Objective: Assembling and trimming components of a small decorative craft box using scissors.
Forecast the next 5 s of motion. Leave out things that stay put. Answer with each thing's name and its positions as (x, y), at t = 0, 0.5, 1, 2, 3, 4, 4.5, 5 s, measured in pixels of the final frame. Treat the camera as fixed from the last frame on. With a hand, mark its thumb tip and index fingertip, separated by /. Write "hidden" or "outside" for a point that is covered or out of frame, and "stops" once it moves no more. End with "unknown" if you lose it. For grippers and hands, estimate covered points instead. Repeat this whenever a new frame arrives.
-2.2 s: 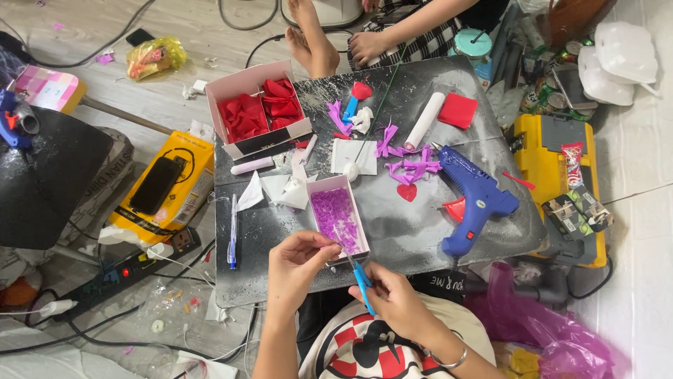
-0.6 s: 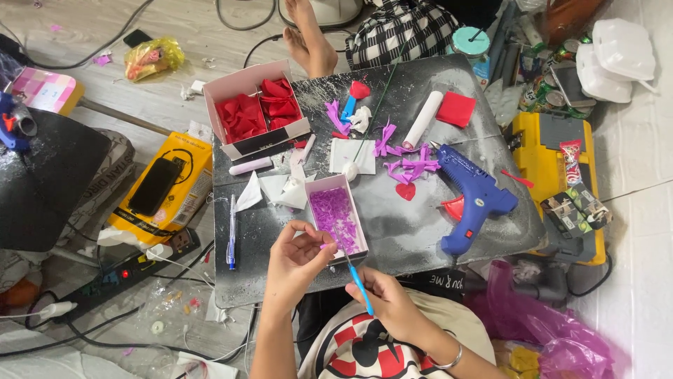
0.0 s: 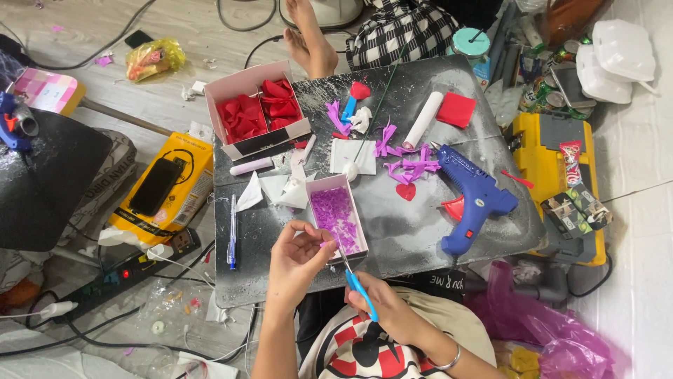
left hand: (331, 249)/(314, 236) (334, 251)/(318, 238) (337, 252)/(320, 241) (337, 249)/(329, 238) (333, 253)/(324, 239) (335, 250)/(322, 242) (333, 251)/(321, 248) (337, 259)/(337, 243)

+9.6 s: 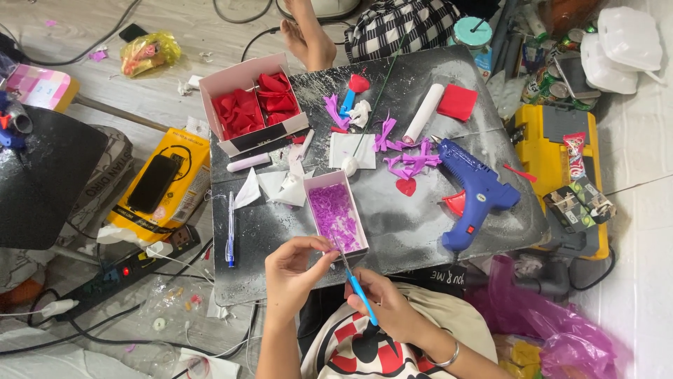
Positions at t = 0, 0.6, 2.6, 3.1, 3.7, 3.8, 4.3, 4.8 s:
small purple paper strip: (335, 252) (335, 248) (318, 244) (323, 245) (329, 252) (330, 251) (329, 247) (325, 246)
left hand: (335, 260)/(325, 250) (333, 253)/(328, 242) (316, 253)/(314, 244) (318, 252)/(306, 240) (327, 262)/(303, 254) (329, 261)/(304, 255) (325, 251)/(302, 247) (321, 248)/(297, 244)

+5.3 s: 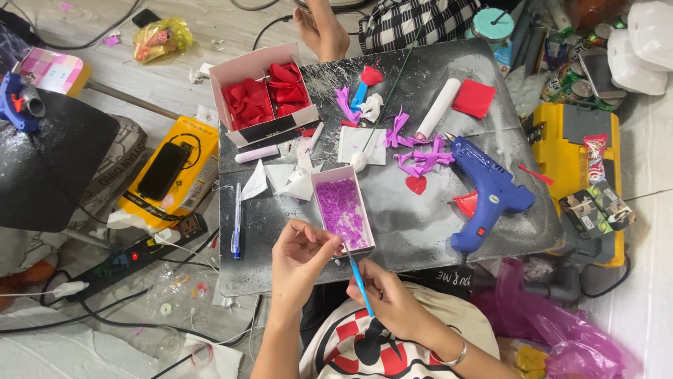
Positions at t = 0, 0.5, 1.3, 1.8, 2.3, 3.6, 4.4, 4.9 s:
left hand: (336, 245)/(313, 243) (342, 242)/(337, 237) (346, 242)/(340, 237) (342, 242)/(334, 236) (339, 240)/(330, 233) (339, 235)/(338, 241) (347, 236)/(345, 243) (345, 233)/(343, 235)
right hand: (349, 290)/(353, 291) (351, 283)/(351, 301) (350, 277)/(348, 297) (347, 282)/(348, 298) (351, 286)/(349, 289) (350, 283)/(347, 286) (355, 280)/(344, 285) (351, 274)/(346, 291)

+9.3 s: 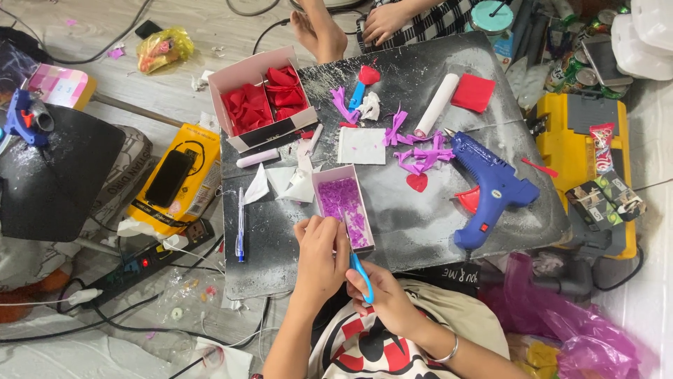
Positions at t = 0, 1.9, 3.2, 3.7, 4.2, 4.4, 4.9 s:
blue-handled scissors: (356, 264) (328, 320) (351, 269) (356, 268) stops
small purple paper strip: hidden (326, 223) (333, 225) (338, 232) (339, 226) (338, 222) (331, 217)
left hand: (345, 233)/(345, 238) (326, 233)/(328, 223) (325, 230)/(328, 221) (333, 241)/(332, 235) (330, 238)/(332, 230) (333, 237)/(331, 219) (326, 231)/(327, 221)
right hand: (350, 273)/(343, 285) (329, 341)/(334, 356) (345, 283)/(339, 288) (352, 283)/(341, 283) stops

